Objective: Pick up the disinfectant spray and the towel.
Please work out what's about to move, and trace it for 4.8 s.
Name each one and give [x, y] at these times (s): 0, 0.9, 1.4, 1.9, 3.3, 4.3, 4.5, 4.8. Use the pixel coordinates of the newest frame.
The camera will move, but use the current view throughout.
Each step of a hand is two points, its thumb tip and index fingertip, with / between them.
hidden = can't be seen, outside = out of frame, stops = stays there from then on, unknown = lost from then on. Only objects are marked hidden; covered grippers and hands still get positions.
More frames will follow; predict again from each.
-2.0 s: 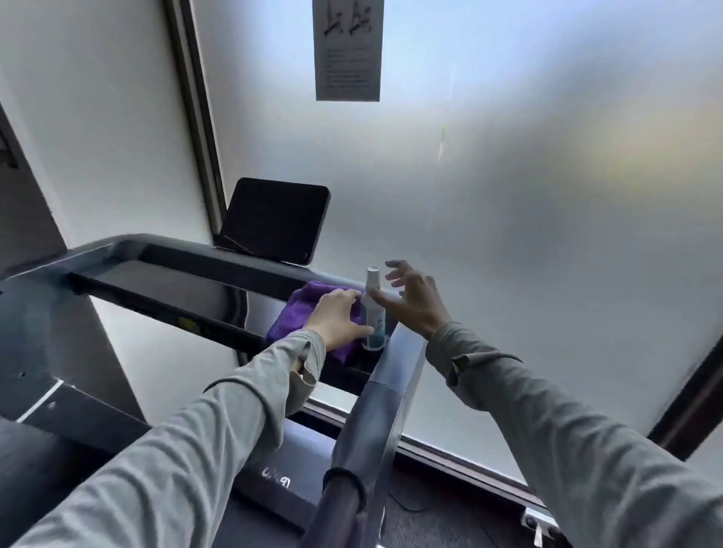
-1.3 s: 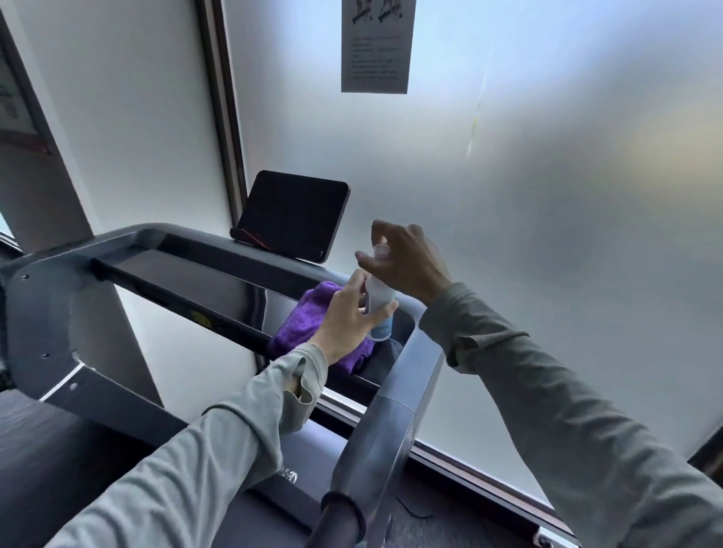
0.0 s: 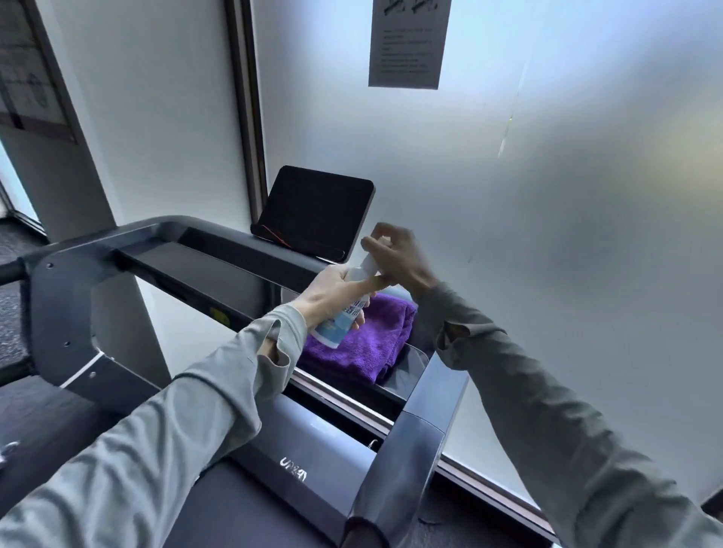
white disinfectant spray bottle: [345, 307] [335, 316] [355, 316] [356, 321] [386, 281] [413, 313] [399, 310] [395, 301]
small clear bottle cap: [376, 253] [399, 259] [407, 309] [414, 351] stops
left hand: [390, 279]/[373, 290] [363, 279]/[361, 287] [388, 277]/[380, 284] [388, 284]/[380, 292] [394, 317]/[374, 278] [372, 293]/[369, 284] [402, 332]/[397, 285] [403, 328]/[375, 268]
right hand: [363, 242]/[370, 253] [393, 225]/[391, 261] [402, 349]/[402, 332] [408, 346]/[411, 339] [373, 271]/[416, 212] [395, 291]/[404, 236] [381, 292]/[403, 247] [384, 281]/[401, 230]

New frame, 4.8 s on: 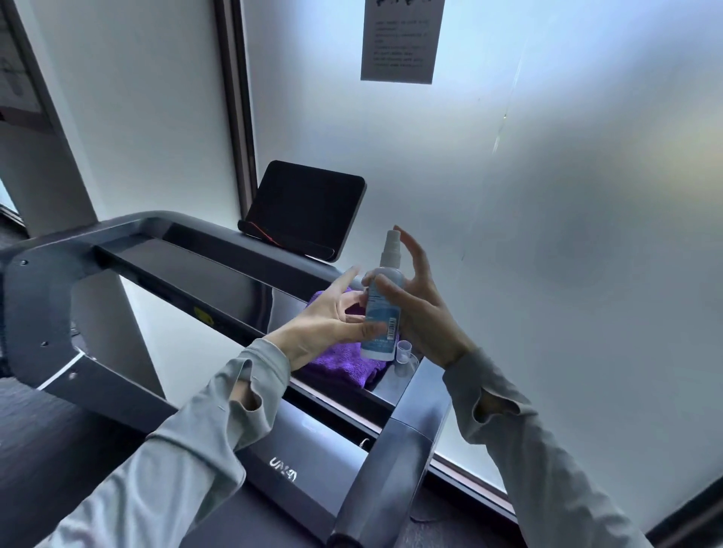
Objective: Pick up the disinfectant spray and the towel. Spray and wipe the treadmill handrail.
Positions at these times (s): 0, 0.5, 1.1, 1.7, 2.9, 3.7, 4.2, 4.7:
white disinfectant spray bottle: [384, 303] [397, 304] [407, 285] [401, 295] outside outside outside outside
purple towel: [345, 356] [352, 332] [346, 332] [332, 328] outside hidden hidden hidden
left hand: [391, 332]/[364, 267] [369, 350]/[364, 322] [381, 362]/[359, 331] [371, 349]/[352, 322] outside outside outside outside
right hand: [372, 283]/[390, 229] [383, 291]/[400, 243] [387, 271]/[416, 212] [381, 291]/[405, 233] outside outside outside outside

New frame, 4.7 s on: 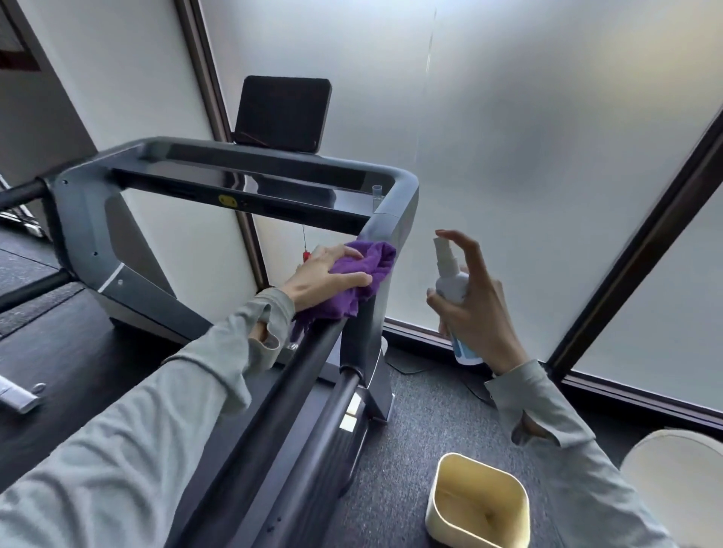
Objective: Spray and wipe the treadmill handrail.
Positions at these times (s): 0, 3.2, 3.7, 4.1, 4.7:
white disinfectant spray bottle: [455, 296] [383, 385] [391, 400] [386, 445] [407, 458]
purple towel: [350, 280] [154, 410] [136, 427] [124, 455] [220, 538]
left hand: [376, 278]/[368, 265] [146, 338]/[164, 328] [136, 346]/[157, 333] [135, 371]/[162, 357] [260, 495]/[225, 421]
right hand: [434, 289]/[441, 232] [354, 382]/[340, 332] [364, 396]/[346, 349] [357, 442]/[334, 403] [379, 460]/[355, 412]

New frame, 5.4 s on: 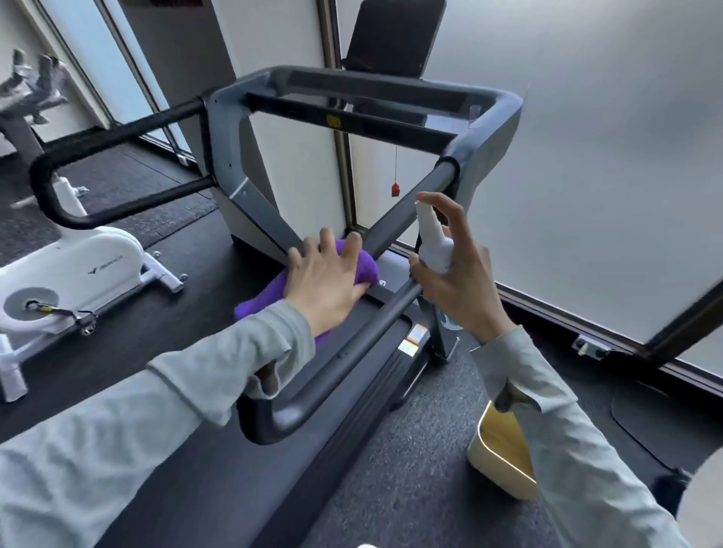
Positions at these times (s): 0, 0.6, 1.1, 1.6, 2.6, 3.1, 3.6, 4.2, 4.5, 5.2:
white disinfectant spray bottle: [438, 260] [469, 245] [490, 231] [478, 230] [450, 252] [382, 328] [388, 359] [346, 376] [368, 368] [393, 347]
purple towel: [311, 287] [365, 262] [419, 209] [415, 211] [350, 272] [276, 359] [259, 377] [261, 368] [250, 394] [333, 438]
left hand: [369, 278]/[346, 241] [389, 255]/[372, 223] [451, 193]/[426, 170] [444, 193]/[439, 167] [382, 259]/[372, 231] [312, 341]/[300, 307] [287, 363]/[268, 330] [288, 363]/[265, 326] [285, 376]/[231, 361] [301, 423]/[273, 459]
right hand: [416, 256]/[421, 198] [451, 244]/[458, 187] [474, 222]/[490, 169] [462, 228]/[475, 174] [429, 247]/[444, 188] [362, 321]/[361, 262] [368, 349]/[366, 295] [327, 372]/[325, 313] [349, 366]/[343, 316] [390, 355]/[362, 326]

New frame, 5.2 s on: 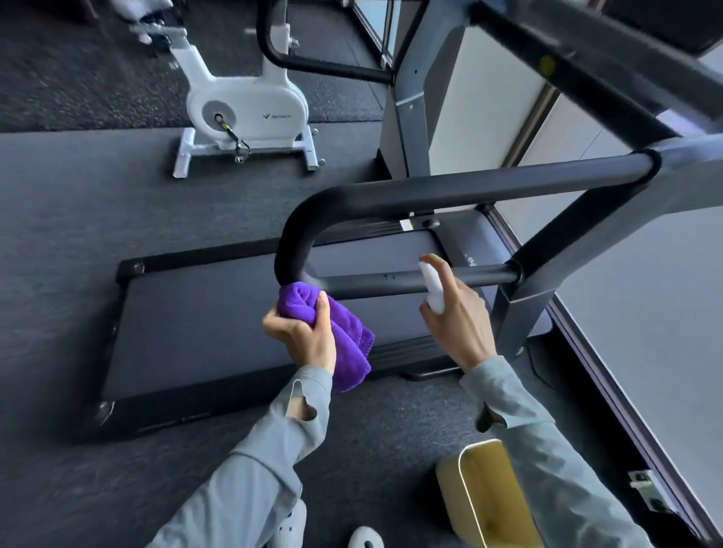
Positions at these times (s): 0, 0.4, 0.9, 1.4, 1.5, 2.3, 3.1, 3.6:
white disinfectant spray bottle: [436, 296] [451, 291] [509, 296] [495, 293] [501, 292] [545, 299] [528, 284] [559, 307]
purple towel: [334, 330] [342, 327] [369, 333] [329, 280] [332, 281] [405, 274] [424, 276] [457, 270]
left hand: [319, 298]/[283, 308] [323, 292]/[289, 307] [357, 297]/[322, 309] [383, 288]/[369, 263] [392, 296]/[368, 270] [450, 287]/[439, 263] [451, 309]/[457, 278] [487, 284]/[497, 267]
right hand: [428, 303]/[422, 256] [441, 297]/[443, 248] [501, 305]/[508, 259] [488, 298]/[494, 251] [491, 297]/[501, 250] [531, 295]/[554, 252] [518, 279]/[541, 238] [542, 298]/[571, 260]

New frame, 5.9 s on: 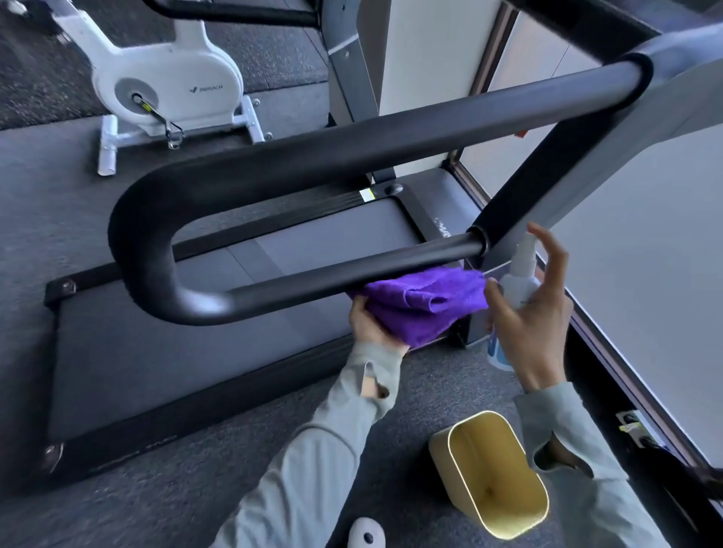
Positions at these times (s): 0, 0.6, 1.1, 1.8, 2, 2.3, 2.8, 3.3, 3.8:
white disinfectant spray bottle: [515, 296] [522, 291] [518, 304] [366, 309] [324, 318] [294, 326] [288, 349] [306, 332] [331, 329]
purple towel: [424, 302] [450, 279] [460, 276] [151, 347] [133, 335] [116, 218] [130, 305] [112, 198] [116, 240]
left hand: [375, 285]/[408, 275] [437, 247]/[449, 258] [462, 265]/[458, 270] [193, 348]/[188, 327] [170, 332]/[127, 258] [122, 180]/[126, 145] [87, 263]/[170, 262] [194, 195]/[124, 112] [207, 261]/[201, 216]
right hand: [492, 283]/[527, 227] [497, 275]/[533, 218] [492, 288]/[524, 230] [346, 301]/[354, 237] [304, 315]/[305, 249] [271, 320]/[276, 257] [273, 329]/[265, 284] [284, 317]/[294, 264] [304, 315]/[318, 263]

